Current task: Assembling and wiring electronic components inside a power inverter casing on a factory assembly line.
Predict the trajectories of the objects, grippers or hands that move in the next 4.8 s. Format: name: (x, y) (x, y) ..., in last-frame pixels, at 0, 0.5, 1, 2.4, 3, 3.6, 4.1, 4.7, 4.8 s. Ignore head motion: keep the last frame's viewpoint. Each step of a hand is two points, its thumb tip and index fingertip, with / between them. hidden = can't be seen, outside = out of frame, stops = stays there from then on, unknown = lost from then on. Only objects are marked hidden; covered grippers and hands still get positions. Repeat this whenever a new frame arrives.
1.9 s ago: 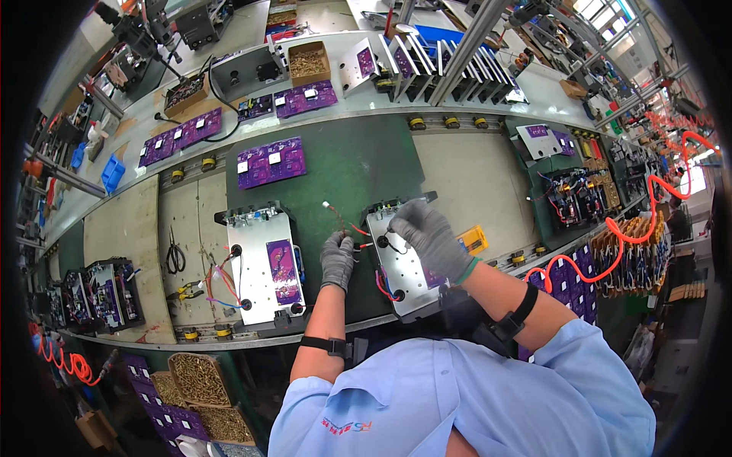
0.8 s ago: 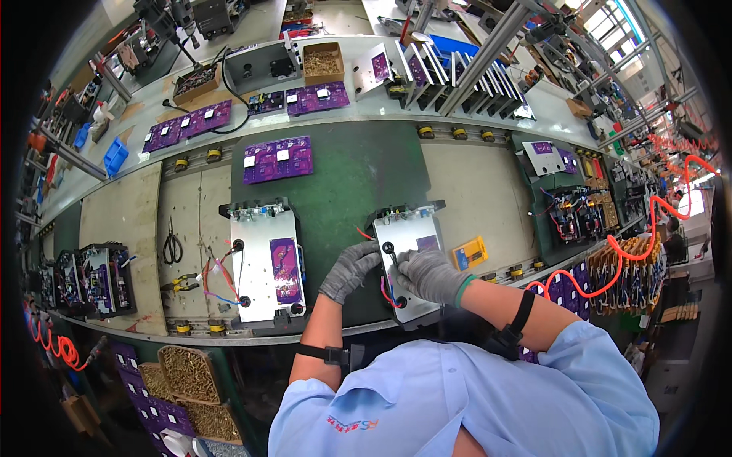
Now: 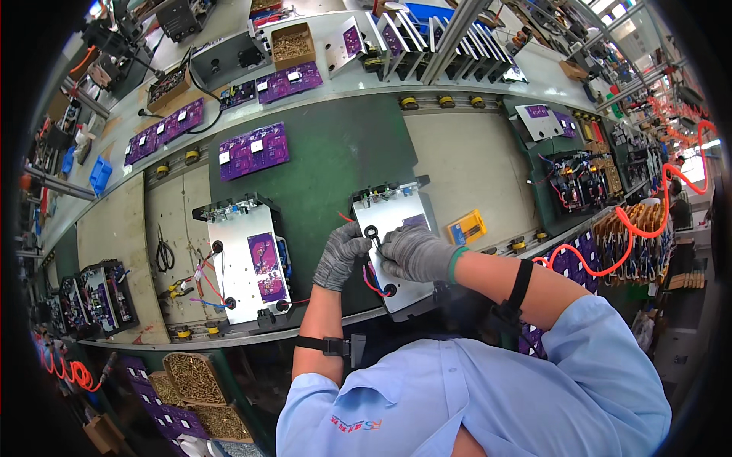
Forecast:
left hand: (371, 242)/(374, 230) (381, 221)/(365, 225) (401, 250)/(381, 247) (169, 295)/(174, 295) (159, 299)/(164, 306) (146, 161)/(144, 147) (173, 294)/(175, 283) (424, 261)/(419, 227) (426, 245)/(411, 216)
right hand: (387, 266)/(394, 259) (384, 265)/(391, 258) (372, 254)/(366, 241) (386, 271)/(381, 250) (320, 284)/(319, 264) (305, 301)/(308, 285) (373, 338)/(378, 326) (419, 327)/(417, 316) (418, 340)/(417, 329)

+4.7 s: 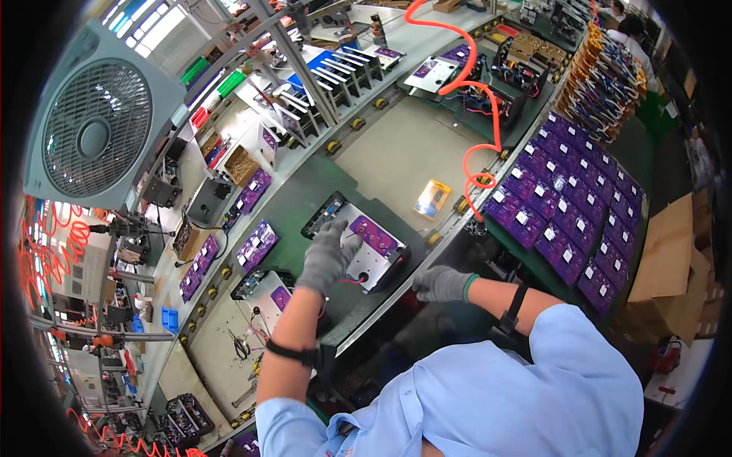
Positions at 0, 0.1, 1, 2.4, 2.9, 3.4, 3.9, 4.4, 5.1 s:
silver pneumatic screwdriver: hidden hidden hidden (398, 357) (380, 365) (405, 354) (408, 360) stops
handful of small brass screws: hidden hidden hidden hidden (279, 437) (267, 446) (280, 436) (270, 447) (277, 449)
left hand: (357, 243)/(344, 225) (363, 232)/(348, 221) (335, 263)/(337, 265) (279, 432)/(279, 437) (282, 432)/(283, 435) (261, 447)/(262, 443) (285, 435)/(280, 435) (262, 445)/(266, 442) (269, 447)/(272, 444)
right hand: (422, 297)/(420, 289) (431, 307)/(429, 300) (398, 225)/(402, 224) (413, 361)/(409, 346) (398, 371)/(392, 355) (423, 366)/(418, 347) (426, 369)/(421, 351) (422, 368)/(417, 350) (422, 373)/(416, 355)

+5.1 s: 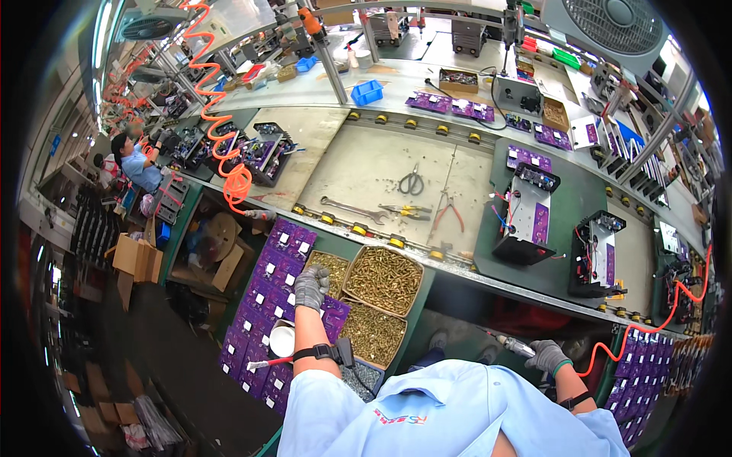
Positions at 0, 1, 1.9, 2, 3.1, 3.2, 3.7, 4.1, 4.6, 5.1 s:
silver pneumatic screwdriver: (522, 348) (548, 333) (588, 354) (589, 354) (574, 357) (575, 355) (569, 350) (577, 346) (579, 346) (576, 359)
handful of small brass screws: (318, 276) (489, 259) (567, 287) (570, 288) (572, 275) (571, 273) (566, 273) (567, 272) (566, 271) (557, 285)
left hand: (315, 265)/(320, 267) (493, 251)/(496, 252) (572, 280)/(569, 282) (575, 280)/(570, 286) (585, 278)/(572, 284) (584, 278)/(571, 281) (578, 276)/(567, 279) (579, 274)/(569, 277) (581, 272)/(571, 276) (564, 277)/(563, 278)
right hand: (527, 367)/(531, 352) (542, 362)/(539, 350) (585, 376)/(582, 359) (586, 377)/(583, 361) (565, 371)/(566, 364) (565, 370)/(566, 363) (561, 363)/(562, 355) (570, 357)/(567, 357) (577, 348)/(570, 352) (570, 370)/(565, 368)

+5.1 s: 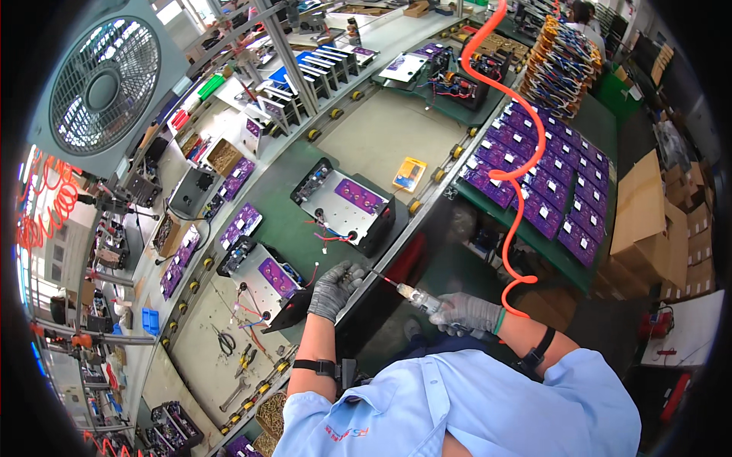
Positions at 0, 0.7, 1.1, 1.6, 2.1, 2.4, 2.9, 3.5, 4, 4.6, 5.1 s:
silver pneumatic screwdriver: (429, 303) (421, 299) (428, 284) (452, 256) (453, 248) (445, 248) (445, 244) (448, 244) (439, 277) (381, 326) (361, 340)
handful of small brass screws: (349, 275) (345, 276) (348, 268) (365, 238) hidden hidden hidden hidden hidden hidden (307, 337)
left hand: (342, 267)/(347, 263) (337, 261)/(346, 266) (342, 251)/(350, 258) (365, 223)/(370, 231) (385, 216)/(367, 218) (380, 224)/(366, 205) (379, 226)/(365, 210) (390, 214)/(366, 199) (314, 329)/(319, 336) (311, 318)/(303, 320) (302, 337)/(302, 326)
right hand: (432, 321)/(432, 317) (430, 321)/(430, 310) (439, 301)/(435, 296) (467, 261)/(461, 271) (458, 260)/(458, 262) (448, 259)/(449, 262) (448, 255)/(448, 259) (449, 249)/(450, 257) (446, 291)/(446, 288) (386, 344)/(393, 336) (369, 358)/(370, 345)

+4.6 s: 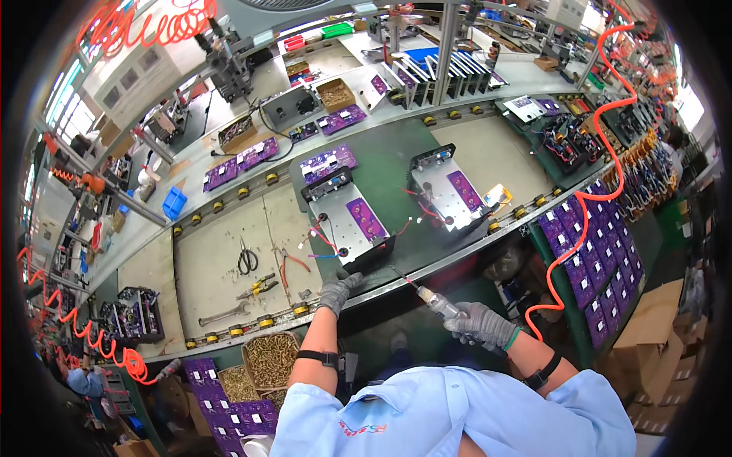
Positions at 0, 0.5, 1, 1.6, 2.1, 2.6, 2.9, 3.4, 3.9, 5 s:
silver pneumatic screwdriver: (447, 308) (424, 314) (421, 315) (416, 323) (413, 322) (412, 324) (412, 327) (408, 327) (412, 323) (402, 321)
handful of small brass screws: hidden (351, 292) (353, 286) (348, 293) (345, 288) (347, 291) (350, 291) (349, 290) (338, 279) hidden
left hand: (361, 277)/(347, 276) (349, 290)/(351, 280) (349, 274)/(355, 283) (352, 283)/(353, 295) (343, 275)/(347, 282) (345, 281)/(348, 288) (347, 280)/(351, 284) (347, 278)/(353, 284) (343, 272)/(335, 265) (348, 253)/(346, 262)
right hand: (447, 326)/(449, 323) (427, 332)/(425, 323) (426, 335)/(425, 327) (420, 343)/(420, 337) (416, 339)/(418, 332) (415, 342)/(416, 336) (416, 342)/(415, 342) (411, 345)/(412, 339) (411, 339)/(413, 335) (398, 334)/(399, 331)

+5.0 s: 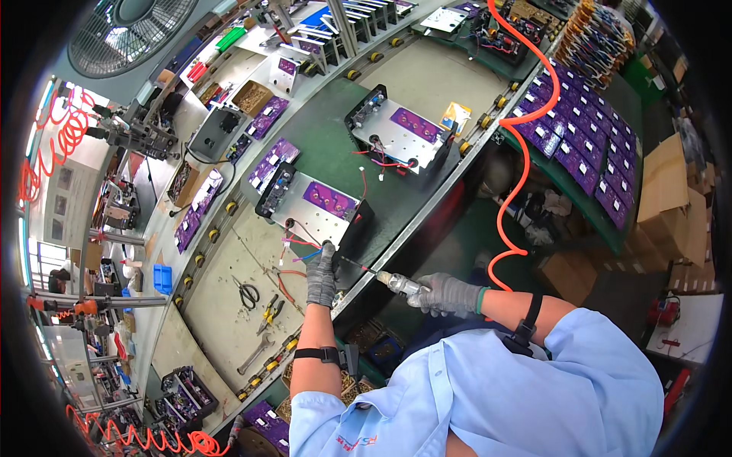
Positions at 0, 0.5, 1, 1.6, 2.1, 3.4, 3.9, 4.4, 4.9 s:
silver pneumatic screwdriver: (411, 288) (406, 291) (404, 298) (408, 294) (419, 289) (433, 251) (428, 243) (430, 241) (454, 246)
left hand: (329, 244)/(332, 253) (331, 243)/(334, 254) (327, 245)/(334, 254) (327, 281)/(327, 267) (332, 270)/(334, 264) (358, 224)/(355, 231) (354, 228)/(341, 211) (353, 229)/(340, 211) (395, 234)/(378, 206)
right hand: (412, 304)/(413, 299) (407, 302)/(411, 305) (403, 298)/(407, 310) (411, 307)/(412, 307) (427, 303)/(427, 301) (433, 262)/(434, 267) (432, 254)/(431, 259) (427, 245)/(435, 259) (457, 253)/(462, 261)

